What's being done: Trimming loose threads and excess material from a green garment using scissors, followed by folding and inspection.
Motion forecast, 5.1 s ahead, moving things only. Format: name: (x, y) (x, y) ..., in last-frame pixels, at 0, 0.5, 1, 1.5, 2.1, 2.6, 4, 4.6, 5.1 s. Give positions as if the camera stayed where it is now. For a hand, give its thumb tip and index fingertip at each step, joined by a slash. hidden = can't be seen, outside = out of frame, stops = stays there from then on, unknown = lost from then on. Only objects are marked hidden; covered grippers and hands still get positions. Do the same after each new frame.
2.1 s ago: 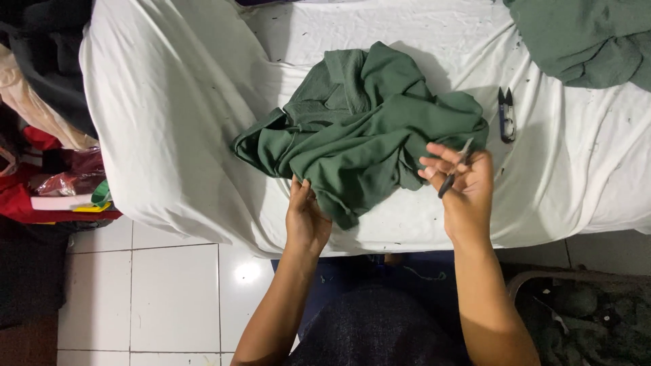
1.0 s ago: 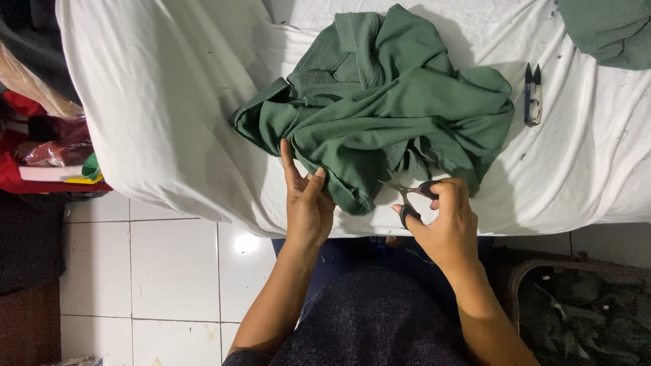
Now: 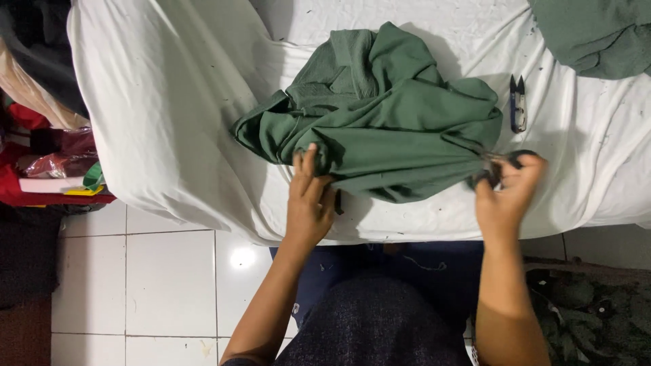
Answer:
green collared shirt: (368, 117) (366, 125) (363, 122) (367, 124) (368, 124) (371, 120) (374, 124) (371, 134) (368, 141)
black-handled scissors: (494, 163) (486, 150) (490, 167) (503, 169) (537, 164) (546, 154) (491, 201) (541, 221) (492, 140)
left hand: (331, 183)/(331, 179) (292, 162)/(293, 180) (330, 181)/(329, 169) (312, 160)/(313, 160) (276, 155)/(280, 159) (268, 152)/(259, 152) (394, 198)/(389, 196) (344, 197)/(346, 193) (313, 167)/(286, 160)
right hand: (482, 179)/(512, 160) (466, 164)/(495, 146) (469, 175)/(502, 162) (478, 174)/(512, 163) (515, 158)/(541, 163) (520, 156)/(552, 158) (464, 202)/(495, 196) (505, 214)/(539, 210) (457, 148)/(501, 136)

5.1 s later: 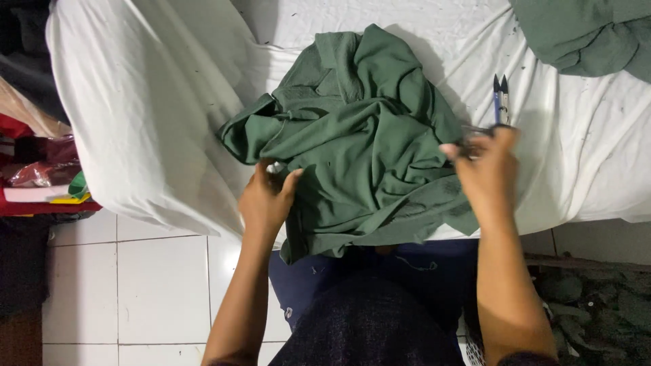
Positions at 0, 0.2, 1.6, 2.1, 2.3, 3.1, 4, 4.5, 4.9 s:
green collared shirt: (354, 142) (357, 145) (351, 152) (354, 146) (352, 145) (352, 143) (338, 39) (367, 133) (367, 134)
black-handled scissors: (476, 139) (468, 110) (470, 213) (427, 145) (470, 143) (477, 217) outside (514, 194) (499, 184)
left hand: (300, 170)/(274, 164) (270, 140)/(272, 138) (311, 244)/(309, 232) (315, 199)/(312, 196) (311, 196)/(308, 196) (284, 231)/(283, 235) outside (258, 208)/(252, 214) (264, 204)/(245, 191)
right hand: (443, 148)/(485, 135) (446, 117)/(475, 99) (462, 224)/(468, 210) (419, 149)/(440, 136) (450, 136)/(479, 138) (455, 229)/(462, 214) outside (492, 190)/(517, 194) (480, 183)/(512, 177)

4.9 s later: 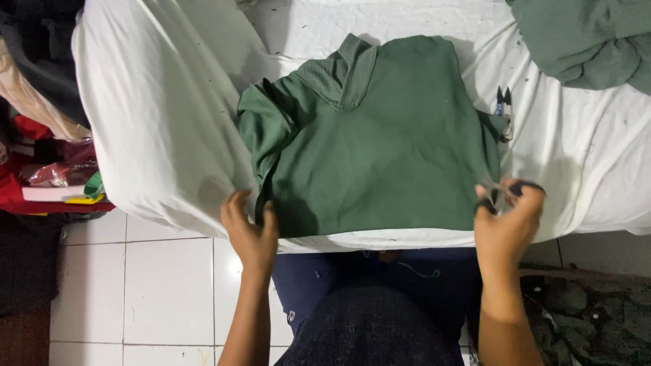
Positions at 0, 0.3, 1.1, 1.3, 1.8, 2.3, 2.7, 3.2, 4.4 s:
green collared shirt: (371, 142) (364, 140) (366, 152) (363, 151) stops
black-handled scissors: (500, 193) (492, 176) (449, 144) (490, 164) (429, 180) (425, 251) (405, 182) (374, 159) (389, 153)
left hand: (270, 208)/(252, 195) (331, 216)/(325, 209) (332, 207)/(332, 203) (328, 203)/(328, 196) (326, 142)/(328, 132) (345, 136)/(334, 117) (346, 133)/(339, 132) (351, 145)/(350, 146) (349, 150)/(347, 150)
right hand: (482, 192)/(513, 187) (479, 176)/(506, 174) (443, 148)/(467, 141) (468, 157)/(496, 159) (421, 174)/(433, 166) (412, 268)/(426, 251) (383, 200)/(415, 153) (368, 152)/(379, 150) (378, 151)/(392, 145)

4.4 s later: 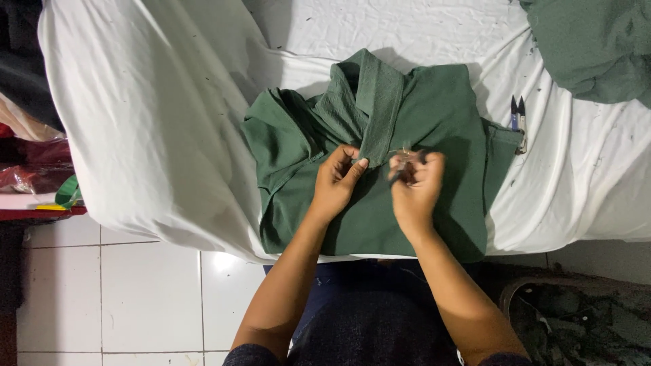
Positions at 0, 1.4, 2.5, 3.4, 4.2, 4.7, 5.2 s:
black-handled scissors: (406, 164) (406, 184) (396, 150) (388, 139) (422, 150) (417, 150) (414, 148)
left hand: (364, 160)/(362, 160) (369, 162)/(372, 143) (371, 173)/(364, 136) (353, 147)/(343, 126) (361, 227)/(355, 234) (368, 154)/(365, 162) (362, 160)/(363, 166)
right hand: (393, 161)/(411, 156) (413, 200)/(427, 191) (383, 160)/(406, 151) (373, 153)/(403, 140) (401, 151)/(425, 145) (397, 154)/(420, 146) (393, 155)/(417, 147)

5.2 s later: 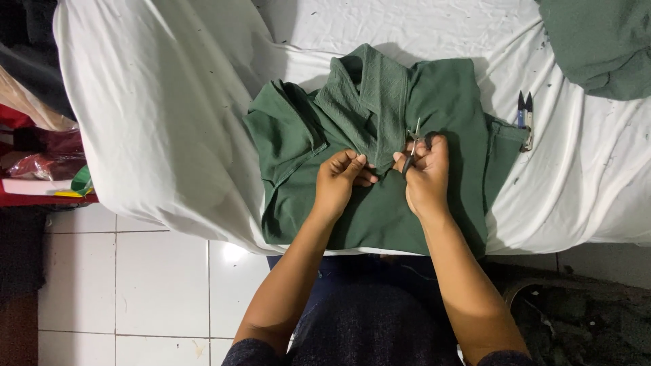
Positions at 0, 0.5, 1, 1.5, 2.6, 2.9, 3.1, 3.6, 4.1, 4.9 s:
green collared shirt: (381, 158) (380, 161) (377, 161) (375, 164) (376, 165) (373, 165) (373, 164) (370, 165) (370, 163) (378, 164)
black-handled scissors: (415, 145) (412, 149) (413, 150) (420, 80) (451, 197) (435, 188) (442, 188) (452, 205) (456, 169) (473, 196)
left hand: (363, 156)/(364, 162) (355, 139)/(350, 118) (313, 145)/(310, 129) (332, 106)/(311, 83) (310, 202)/(321, 190) (328, 201)/(324, 185) (329, 198)/(324, 188) (343, 199)/(341, 182) (371, 198)/(369, 182) (334, 170)/(328, 177)
right hand: (395, 152)/(419, 144) (399, 159)/(420, 150) (400, 160)/(419, 152) (406, 98)/(430, 72) (429, 195)/(456, 180) (421, 194)/(442, 184) (425, 193)/(453, 179) (420, 208)/(462, 173) (433, 168)/(470, 161) (450, 195)/(472, 198)

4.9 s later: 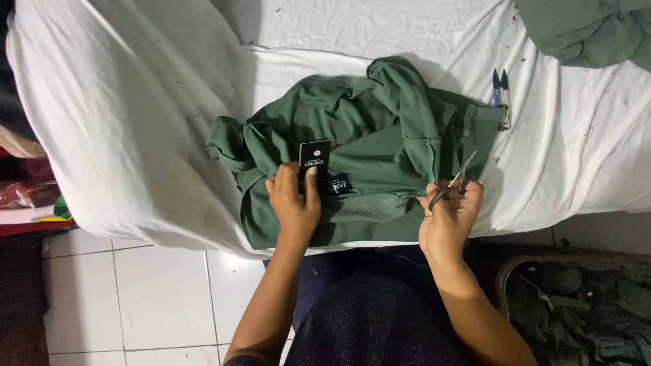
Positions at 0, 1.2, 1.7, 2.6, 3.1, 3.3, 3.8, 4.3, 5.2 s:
black-handled scissors: (455, 181) (438, 143) (438, 87) (459, 184) (373, 244) (413, 192) (449, 128) (511, 154) (424, 201)
left hand: (312, 169)/(306, 176) (293, 187)/(298, 176) (331, 203)/(317, 164) (242, 201)/(216, 162) (311, 201)/(319, 178) (309, 209)/(320, 191) (330, 86)/(324, 68) (302, 73)/(305, 72) (342, 212)/(344, 207)
right hand: (431, 182)/(453, 183) (428, 155)/(444, 143) (426, 102)/(458, 89) (435, 183)/(466, 176) (372, 250)/(379, 222) (396, 204)/(418, 185) (434, 124)/(458, 123) (496, 137)/(500, 140) (386, 207)/(417, 190)

